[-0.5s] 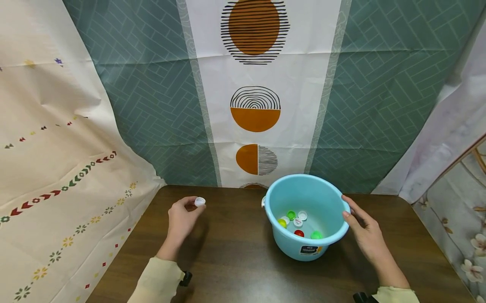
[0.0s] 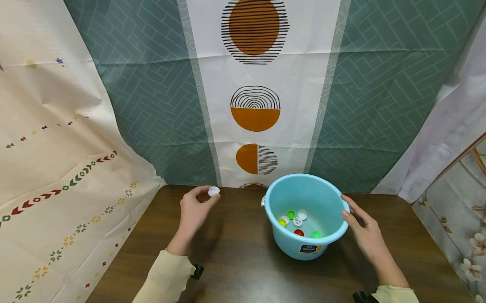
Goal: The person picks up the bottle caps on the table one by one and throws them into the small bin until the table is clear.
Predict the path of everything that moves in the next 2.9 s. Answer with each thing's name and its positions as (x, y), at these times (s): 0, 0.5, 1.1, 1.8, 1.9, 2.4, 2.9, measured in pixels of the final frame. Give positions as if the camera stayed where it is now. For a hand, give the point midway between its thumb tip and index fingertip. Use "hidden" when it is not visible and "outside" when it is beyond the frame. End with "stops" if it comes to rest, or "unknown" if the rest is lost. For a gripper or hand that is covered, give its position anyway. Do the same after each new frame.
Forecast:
white bottle cap: (213, 191) (225, 184) (239, 176) (271, 175) (275, 174) (298, 177) (312, 180)
left hand: (213, 193) (225, 185) (239, 179) (270, 176) (275, 176) (298, 179) (313, 182)

